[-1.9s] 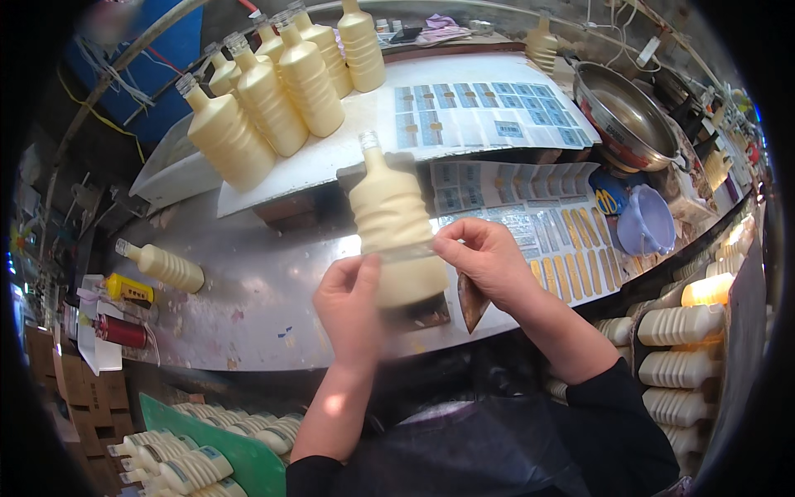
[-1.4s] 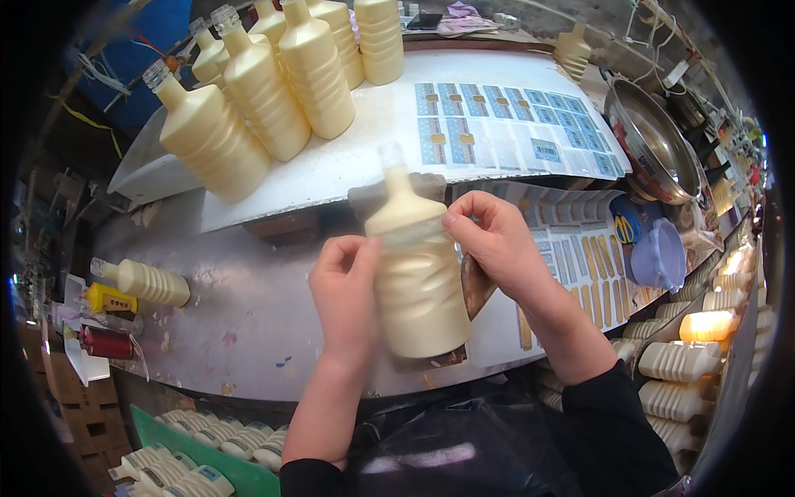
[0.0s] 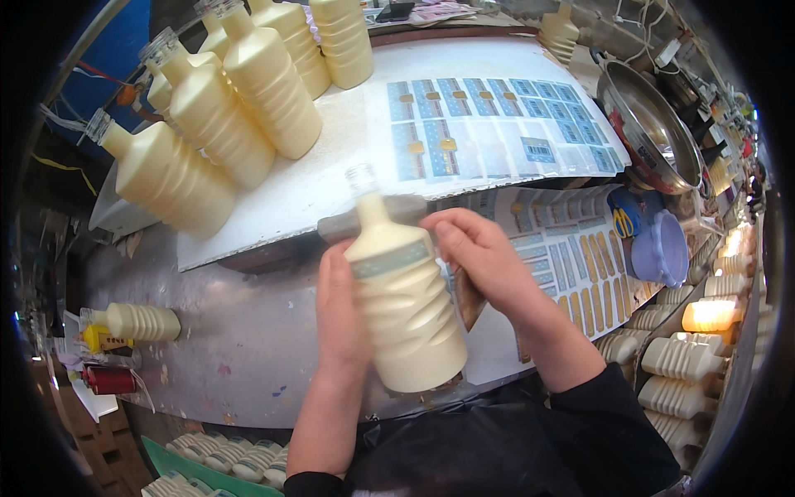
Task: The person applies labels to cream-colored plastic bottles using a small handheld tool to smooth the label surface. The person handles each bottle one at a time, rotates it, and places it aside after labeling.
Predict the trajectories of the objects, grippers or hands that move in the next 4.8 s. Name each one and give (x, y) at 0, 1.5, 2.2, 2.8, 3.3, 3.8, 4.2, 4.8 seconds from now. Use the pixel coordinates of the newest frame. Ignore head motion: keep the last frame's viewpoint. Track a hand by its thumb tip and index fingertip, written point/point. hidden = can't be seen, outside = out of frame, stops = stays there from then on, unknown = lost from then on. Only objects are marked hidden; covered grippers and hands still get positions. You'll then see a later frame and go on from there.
brown flat smoothing scraper: (470, 298) (463, 310) (464, 312) (486, 313) (467, 339) (458, 320) (451, 319) (468, 308)
blue patterned strip label: (390, 260) (384, 265) (395, 261) (408, 257) (389, 265) (382, 267) (385, 268) (394, 265)
left hand: (343, 251)/(359, 241) (385, 308)/(344, 257) (362, 272)/(357, 252) (410, 304)/(363, 260) (390, 307)/(367, 260) (332, 270)/(344, 249) (344, 266)/(345, 250) (347, 265)/(347, 251)
right hand: (433, 230)/(426, 229) (427, 243)/(410, 233) (419, 248)/(423, 234) (446, 254)/(426, 259) (437, 269)/(427, 251) (415, 253)/(415, 232) (404, 254)/(418, 235) (419, 237)/(415, 230)

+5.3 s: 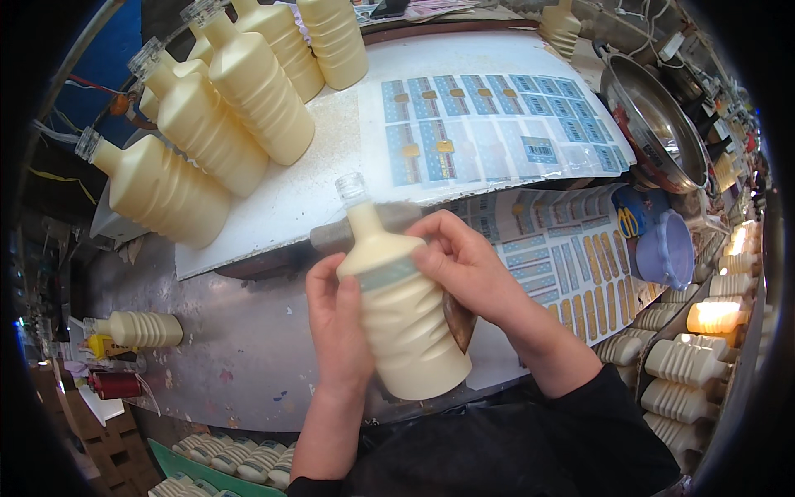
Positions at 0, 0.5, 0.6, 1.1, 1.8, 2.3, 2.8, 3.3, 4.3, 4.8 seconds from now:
brown flat smoothing scraper: (458, 322) (472, 321) (469, 322) (468, 322) (466, 319) (383, 222) (436, 209) (434, 203) (385, 222) (426, 206)
left hand: (342, 273)/(342, 257) (318, 276)/(349, 253) (319, 277)/(350, 254) (351, 270)/(353, 256) (349, 274)/(353, 255) (332, 275)/(357, 255) (355, 278)/(352, 257) (403, 328)/(371, 278) (420, 314)/(362, 276) (343, 267)/(361, 254)
right hand: (410, 252)/(411, 239) (426, 245)/(417, 237) (424, 249)/(417, 238) (421, 255)/(418, 239) (421, 254)/(417, 240) (388, 221)/(397, 185) (440, 203)/(439, 171) (436, 197)/(438, 162) (385, 216)/(380, 176) (429, 200)/(431, 164)

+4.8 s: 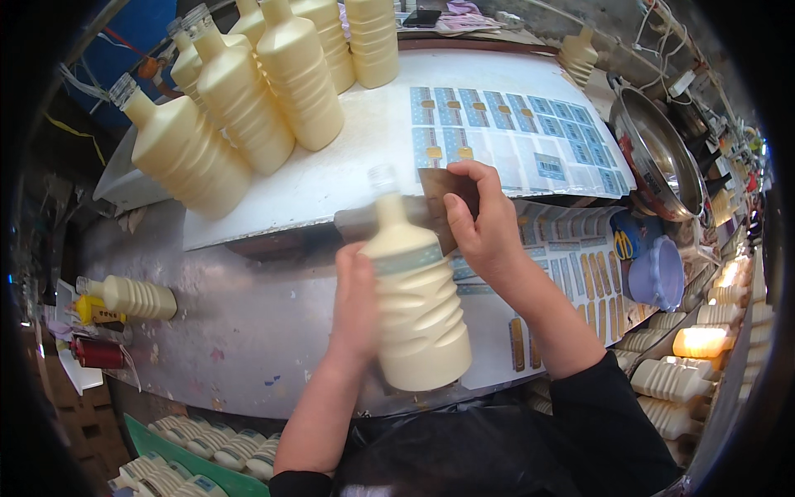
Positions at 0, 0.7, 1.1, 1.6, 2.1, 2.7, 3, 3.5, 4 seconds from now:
cream ribbed bottle: (414, 299) (406, 297) (443, 364) (415, 297) (407, 294) stops
brown flat smoothing scraper: (445, 204) (399, 200) (421, 199) (442, 198) (479, 221) (539, 229) (519, 336) (489, 364) (460, 389)
blue patterned strip label: (407, 261) (392, 261) (398, 259) (405, 255) (392, 254) (396, 246) (394, 243) stops
blue barcode label: (548, 166) (548, 166) (548, 166) (548, 166) (548, 166) (545, 176) (481, 286) (424, 357) (416, 353)
left hand: (358, 253)/(374, 244) (444, 319)/(363, 264) (444, 310)/(385, 258) (423, 320)/(355, 252) (412, 324)/(350, 269) (424, 352)/(350, 299) (428, 373)/(360, 324) (404, 341)/(366, 308) (400, 351)/(361, 311)
right hand: (448, 198)/(454, 165) (409, 203)/(410, 171) (361, 228)/(360, 208) (449, 204)/(456, 174) (495, 210)/(490, 191) (550, 198)/(549, 186) (505, 285)/(500, 275) (444, 384)/(433, 365) (435, 354)/(457, 309)

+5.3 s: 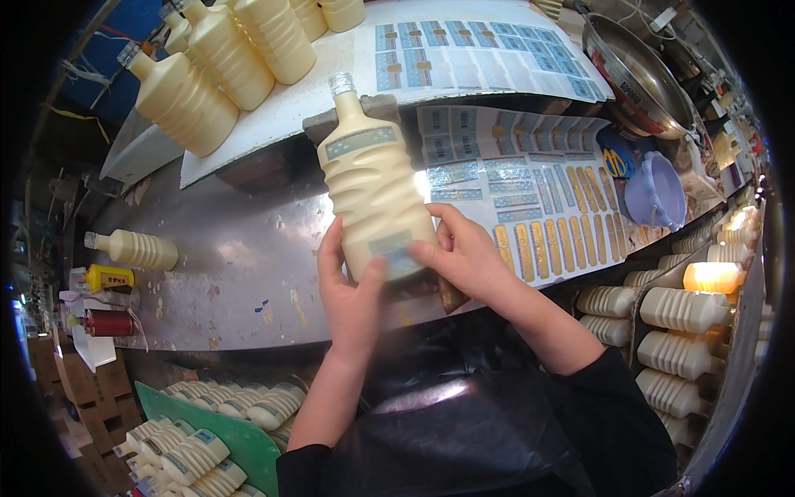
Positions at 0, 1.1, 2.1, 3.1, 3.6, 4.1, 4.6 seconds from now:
brown flat smoothing scraper: (452, 296) (456, 257) (428, 253) (453, 296) (455, 283) (460, 289) (385, 260)
left hand: (381, 258)/(341, 218) (398, 263)/(339, 217) (384, 248)/(337, 220) (370, 244)/(332, 220) (369, 235)/(337, 212) (379, 250)/(344, 218) (344, 258)/(355, 233)
right hand: (409, 248)/(425, 216) (437, 217)/(428, 204) (434, 244)/(445, 221) (411, 242)/(420, 216) (408, 232)/(419, 219) (422, 241)/(425, 214) (412, 273)/(382, 254)

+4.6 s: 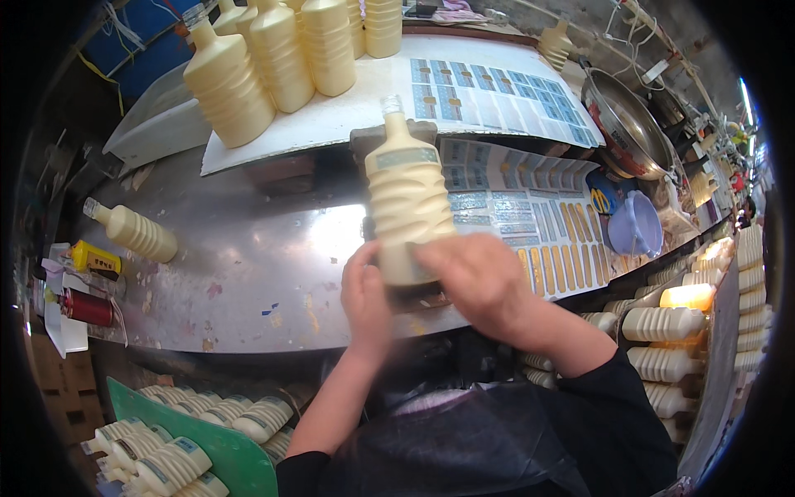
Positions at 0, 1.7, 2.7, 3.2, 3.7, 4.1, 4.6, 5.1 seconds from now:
cream ribbed bottle: (410, 207) (403, 212) (410, 226) (413, 210) (288, 327) outside outside (227, 423)
brown flat smoothing scraper: (422, 263) (441, 258) (439, 291) (429, 295) (432, 265) (388, 225) (375, 240) (416, 283)
blue patterned strip label: (406, 158) (402, 165) (412, 168) (409, 172) (275, 370) outside outside (191, 496)
blue barcode label: (419, 261) (418, 271) (430, 268) (439, 269) hidden hidden hidden hidden
left hand: (369, 265)/(379, 244) (398, 259)/(364, 229) (393, 133)/(387, 114) (377, 108)/(359, 104) (184, 377)/(186, 384) outside outside unknown
right hand: (443, 278)/(424, 257) (455, 272)/(455, 262) (463, 287)/(457, 277) (454, 306)/(437, 299) (440, 266)/(433, 257) (398, 222)/(387, 205) (384, 235)/(373, 221) (411, 288)/(400, 273)

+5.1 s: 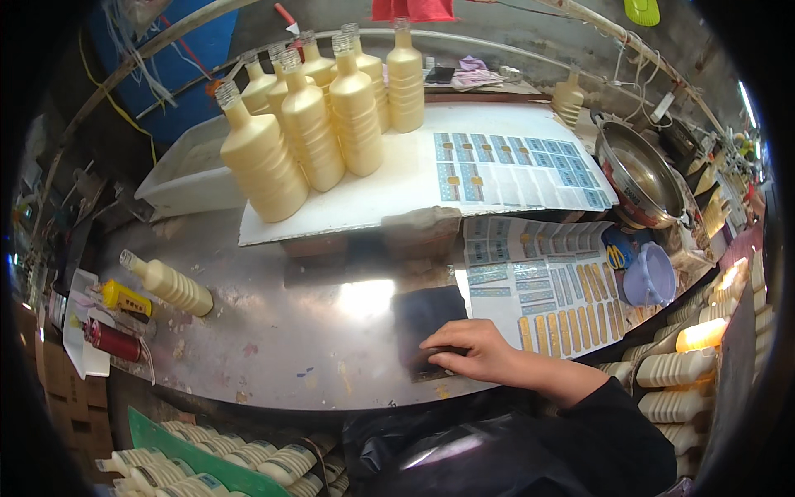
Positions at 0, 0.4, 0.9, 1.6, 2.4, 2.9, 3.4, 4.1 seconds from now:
cream ribbed bottle: (257, 466) outside outside outside outside hidden hidden hidden
cream ribbed bottle: (176, 288) (176, 288) (176, 288) (176, 288) (187, 281) (386, 299) (423, 294) (411, 300)
brown flat smoothing scraper: (437, 353) (400, 331) (380, 333) (409, 318) (463, 319) (467, 372) (505, 315) (543, 376)
right hand: (432, 357)/(423, 344) (409, 329)/(399, 317) (387, 328)/(374, 315) (420, 318)/(411, 306) (465, 300)/(453, 292) (436, 331)/(438, 288) (480, 268)/(471, 272) (537, 351)/(534, 343)

